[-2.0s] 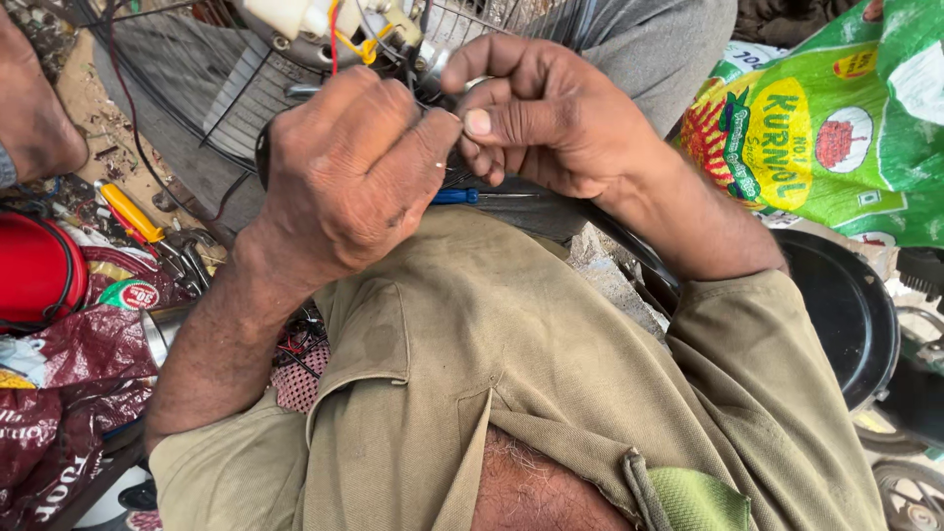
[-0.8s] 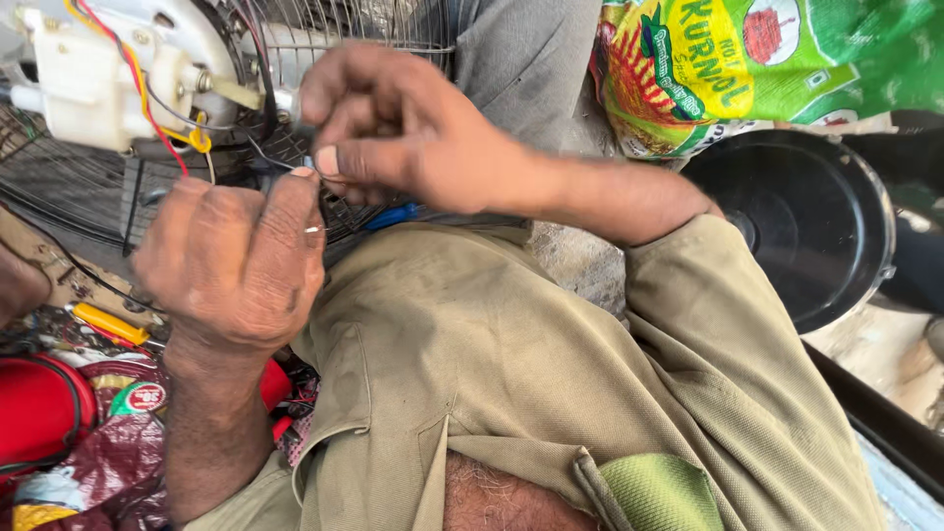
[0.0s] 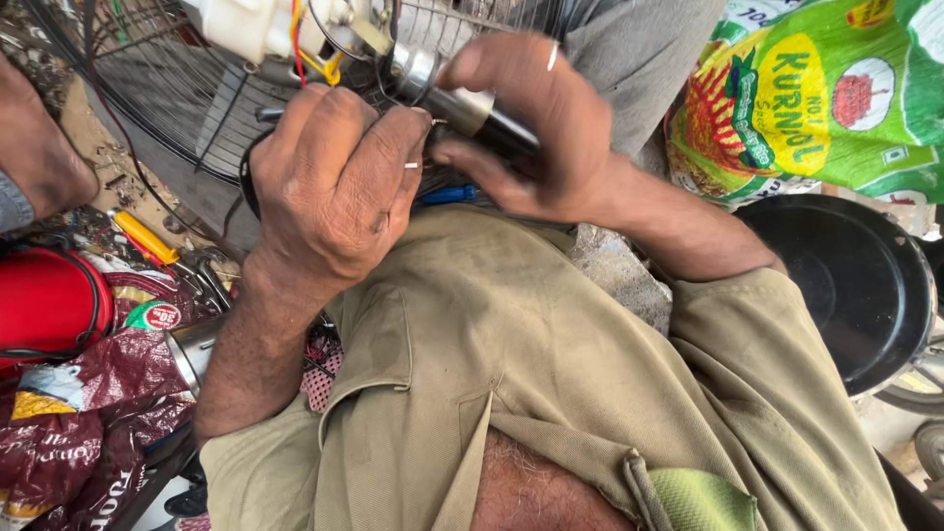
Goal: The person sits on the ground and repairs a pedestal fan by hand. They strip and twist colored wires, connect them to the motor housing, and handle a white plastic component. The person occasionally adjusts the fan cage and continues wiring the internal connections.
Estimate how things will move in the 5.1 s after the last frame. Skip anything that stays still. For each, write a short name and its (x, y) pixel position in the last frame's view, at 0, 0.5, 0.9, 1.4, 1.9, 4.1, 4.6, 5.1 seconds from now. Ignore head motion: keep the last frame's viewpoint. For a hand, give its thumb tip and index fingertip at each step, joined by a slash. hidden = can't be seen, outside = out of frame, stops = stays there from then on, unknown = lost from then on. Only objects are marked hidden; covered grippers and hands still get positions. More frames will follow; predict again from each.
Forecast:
white capacitor with white wire leads: (410, 165) (421, 133) (428, 117) (430, 124) (347, 165) hidden hidden hidden
dark gray motor wire: (389, 97) (334, 44) (326, 29) (330, 31) (335, 94) hidden hidden hidden
left hand: (410, 141)/(412, 112) (423, 136)/(416, 101) (422, 133)/(412, 108) (403, 135)/(414, 104) (355, 143)/(335, 147) unknown
right hand: (458, 117)/(446, 64) (459, 106)/(458, 69) (460, 98)/(465, 63) (465, 118)/(455, 86) (451, 85)/(445, 19) (363, 25)/outside outside (335, 45)/outside

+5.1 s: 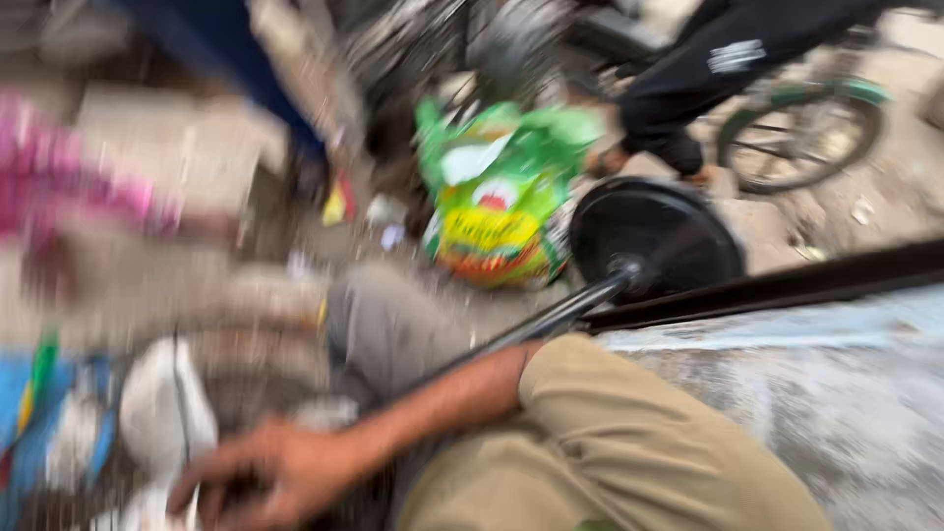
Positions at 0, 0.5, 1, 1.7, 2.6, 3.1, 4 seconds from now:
white capacitor with white wire leads: hidden outside (251, 507) (266, 510) (261, 503) (266, 519) outside
left hand: (199, 470)/(192, 473) (249, 515)/(229, 530) (236, 524)/outside (244, 524)/(231, 526) (257, 513)/(242, 520) (251, 513)/(241, 518) outside
right hand: (232, 529)/(194, 504) (253, 455)/(228, 431) (261, 478)/(215, 454) (266, 475)/(233, 443) (256, 462)/(227, 477) (263, 469)/(227, 489) (256, 476)/(232, 448)

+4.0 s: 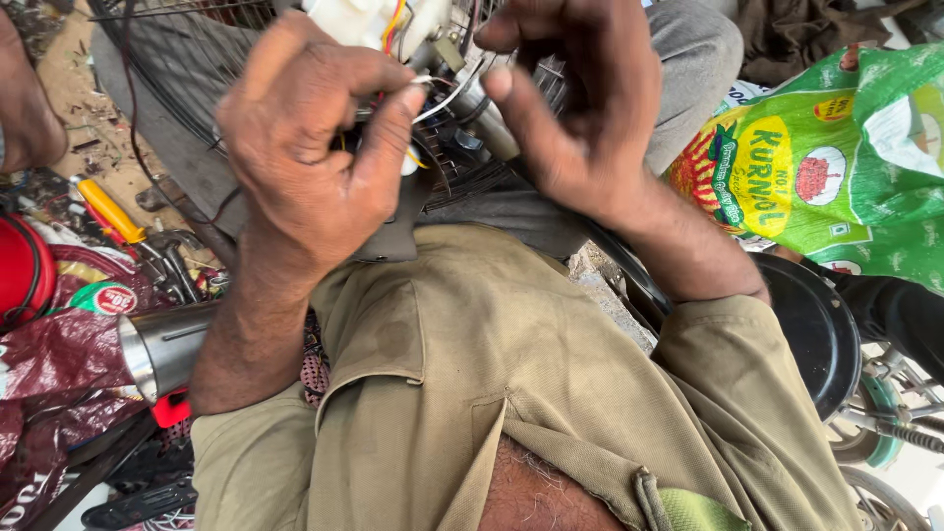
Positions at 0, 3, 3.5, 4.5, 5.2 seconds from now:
white capacitor with white wire leads: (409, 156) (436, 280) (404, 298) hidden (405, 330)
right hand: (488, 76)/(524, 16) (509, 362)/(461, 354) (501, 367)/(436, 374) (515, 387)/(478, 368) (565, 395)/(614, 367)

